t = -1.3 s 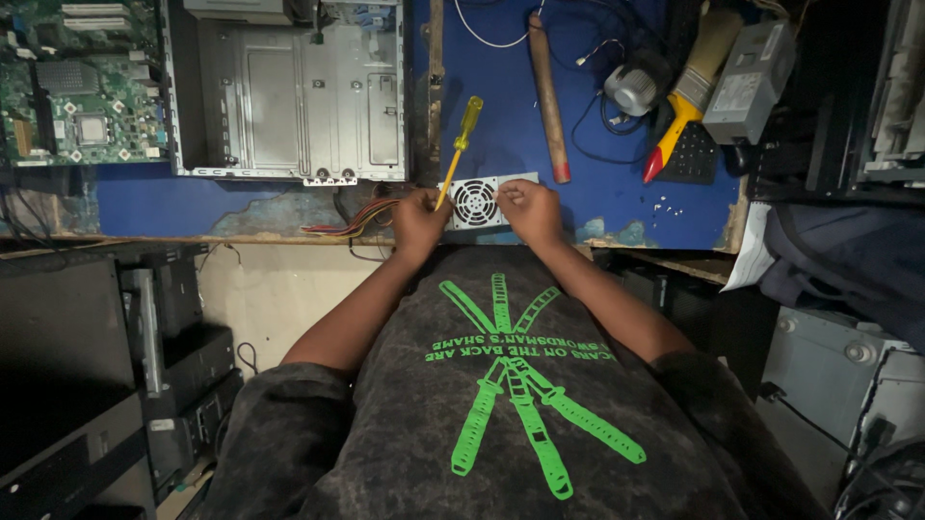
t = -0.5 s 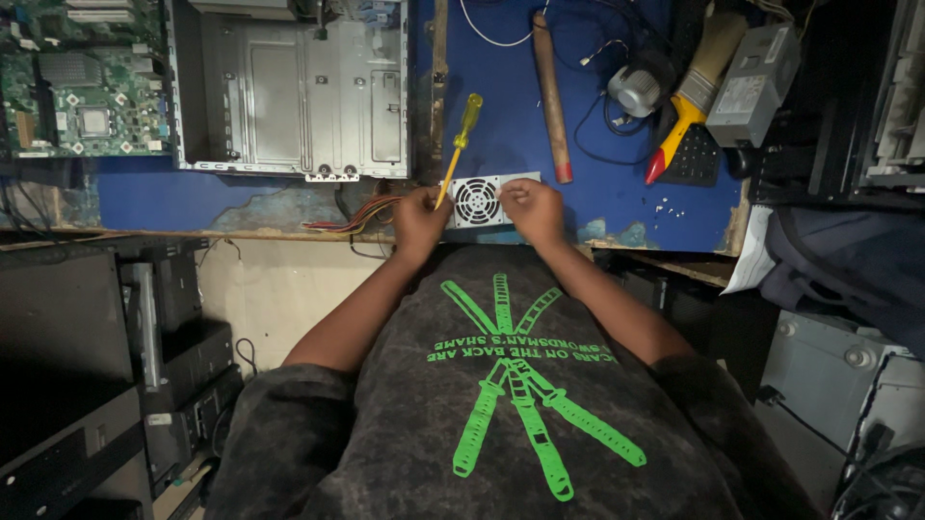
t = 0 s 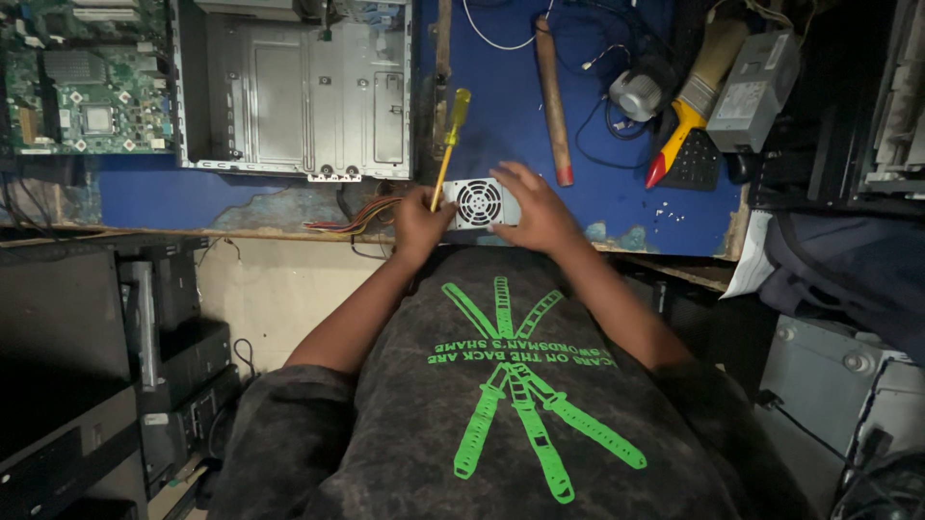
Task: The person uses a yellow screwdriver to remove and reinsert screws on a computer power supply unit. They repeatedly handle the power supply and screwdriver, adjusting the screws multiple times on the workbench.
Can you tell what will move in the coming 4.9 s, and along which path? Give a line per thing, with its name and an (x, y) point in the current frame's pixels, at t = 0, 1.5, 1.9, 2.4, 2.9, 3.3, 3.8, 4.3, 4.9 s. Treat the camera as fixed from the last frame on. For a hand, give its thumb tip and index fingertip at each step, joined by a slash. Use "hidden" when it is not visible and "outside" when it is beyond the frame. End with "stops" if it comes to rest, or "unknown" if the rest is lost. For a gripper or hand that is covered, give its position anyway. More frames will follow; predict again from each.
right hand: (486, 224)/(486, 167) (488, 207)/(496, 176) (488, 207)/(496, 178) (488, 207)/(497, 179) (500, 198)/(498, 178) stops

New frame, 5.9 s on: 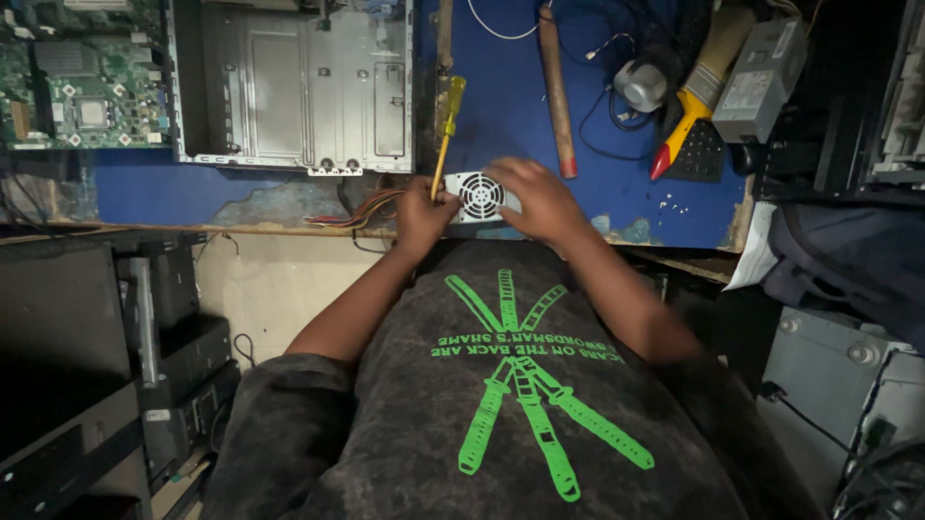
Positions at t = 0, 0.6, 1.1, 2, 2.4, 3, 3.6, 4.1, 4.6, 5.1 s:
left hand: (463, 195)/(443, 182) (462, 190)/(441, 179) (468, 199)/(443, 183) (462, 191)/(446, 185) (462, 192)/(448, 184) (460, 191)/(445, 183) (462, 189)/(445, 182) (462, 190)/(444, 181) (463, 190)/(444, 182) (440, 200)/(439, 200)
right hand: (497, 210)/(484, 167) (486, 217)/(491, 182) (467, 213)/(488, 192) (494, 202)/(502, 176) (493, 203)/(502, 179) (494, 200)/(502, 178) (502, 195)/(502, 178) (502, 196)/(503, 178) (503, 195)/(504, 178) (579, 217)/(576, 212)

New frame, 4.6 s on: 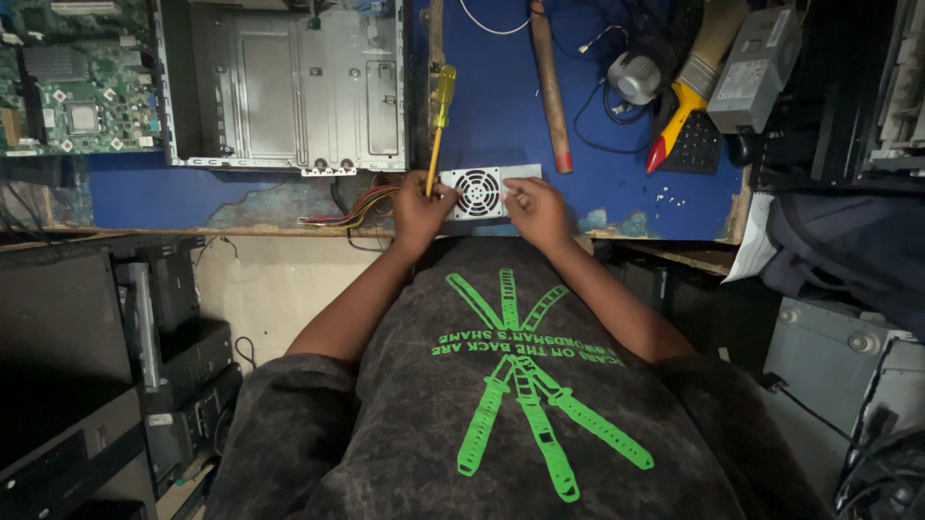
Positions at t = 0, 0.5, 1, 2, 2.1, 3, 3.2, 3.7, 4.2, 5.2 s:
yellow screwdriver: (438, 130) (444, 143) (490, 157) (596, 202) (611, 207) (589, 237) (667, 258) (718, 280) (736, 272) (732, 265)
small silver screw: hidden hidden (658, 193) (576, 242) (567, 249) (497, 256) (484, 237) (471, 230) (474, 220) (476, 222)
left hand: (458, 187)/(439, 180) (435, 198)/(434, 198) (472, 214)/(467, 211) (553, 255)/(549, 219) (558, 262)/(561, 231) (488, 257)/(498, 256) (476, 242)/(484, 236) (463, 231)/(471, 223) stops
right hand: (499, 191)/(500, 175) (576, 212)/(573, 207) (650, 200)/(654, 190) (587, 245)/(585, 238) (578, 256)/(579, 245) (608, 237)/(621, 201) (736, 269)/(746, 245) (868, 328)/(872, 295) (884, 328)/(887, 292) (887, 295)/(902, 276)

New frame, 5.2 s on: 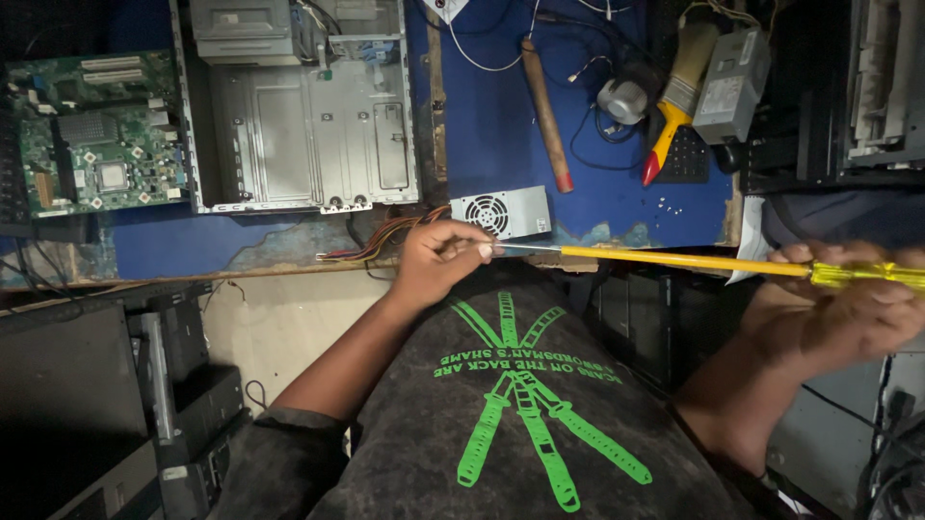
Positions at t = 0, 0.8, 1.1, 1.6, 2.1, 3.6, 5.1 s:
yellow screwdriver: (737, 264) (573, 168) (551, 137) (547, 137) (544, 139) (537, 157) (538, 172)
small silver screw: (491, 244) (501, 204) (501, 192) (496, 195) (495, 197) hidden hidden
left hand: (484, 250)/(489, 241) (496, 210)/(501, 203) (492, 191)/(497, 190) (483, 195)/(492, 194) (484, 197)/(493, 194) (512, 209)/(509, 183) (522, 194)/(534, 181)
right hand: (886, 279)/(897, 261) (560, 162)/(592, 127) (529, 140)/(560, 97) (529, 140)/(556, 102) (526, 144)/(549, 108) (492, 160)/(530, 137) (533, 191)/(541, 147)

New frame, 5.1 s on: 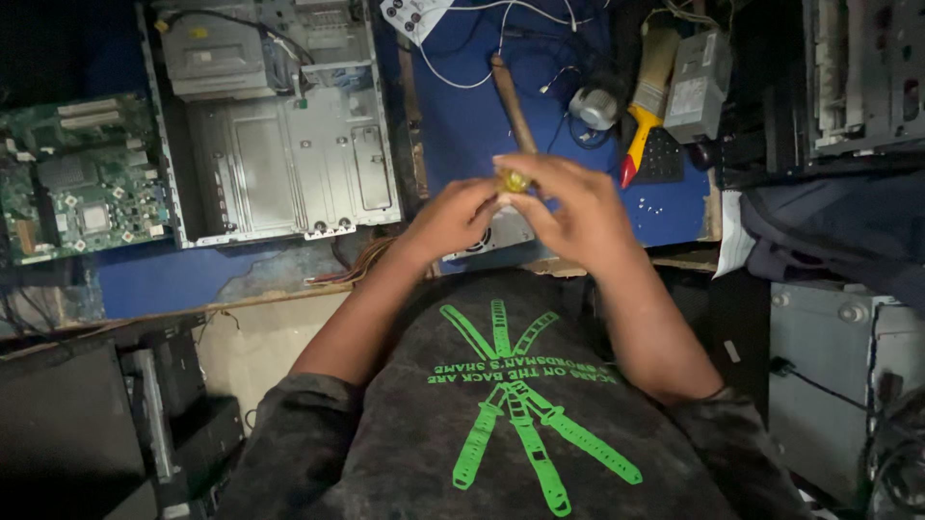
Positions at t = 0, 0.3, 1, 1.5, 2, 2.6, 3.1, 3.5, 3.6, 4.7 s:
yellow screwdriver: (512, 185) (507, 171) (521, 193) hidden hidden hidden (516, 194) hidden hidden (660, 221)
left hand: (501, 206)/(513, 193) (496, 194)/(505, 179) (503, 206)/(504, 195) (501, 216)/(498, 212) (509, 221)/(509, 200) (504, 215)/(506, 199) (507, 208)/(514, 194) (486, 246)/(485, 199) (472, 264)/(467, 198) (447, 277)/(438, 210)
right hand: (508, 204)/(512, 161) (490, 182)/(515, 146) (504, 223)/(513, 214) (499, 181)/(503, 207) (535, 170)/(513, 212) (528, 154)/(513, 199) (531, 140)/(518, 178) (520, 186)/(521, 210) (533, 183)/(526, 208) (646, 210)/(649, 207)

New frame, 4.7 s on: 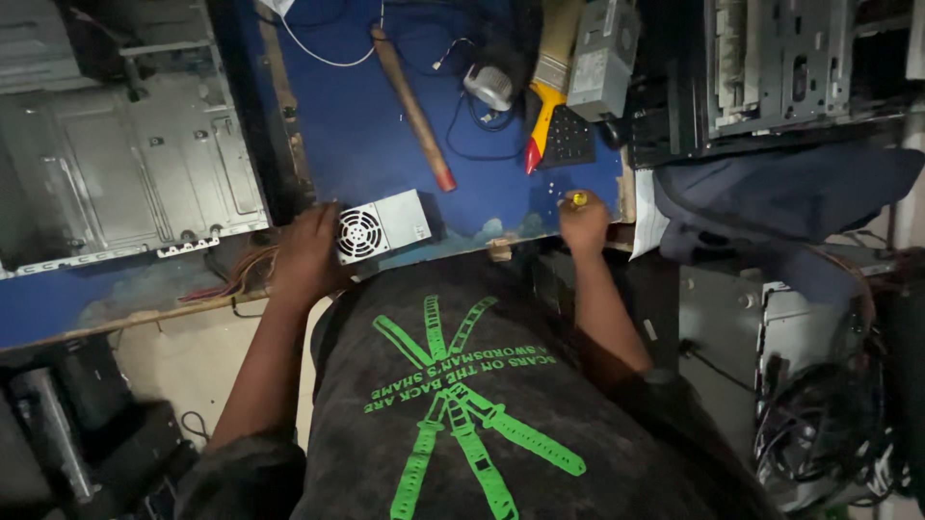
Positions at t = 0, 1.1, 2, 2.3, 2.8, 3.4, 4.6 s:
yellow screwdriver: (578, 202) (580, 200) (563, 218) (562, 216) (563, 217) (573, 212) (579, 203)
right hand: (564, 191)/(567, 187) (558, 185)/(565, 181) (529, 167)/(535, 172) (528, 168)/(535, 170) (525, 183)/(533, 169) (524, 176)/(523, 155) (541, 177)/(556, 164)

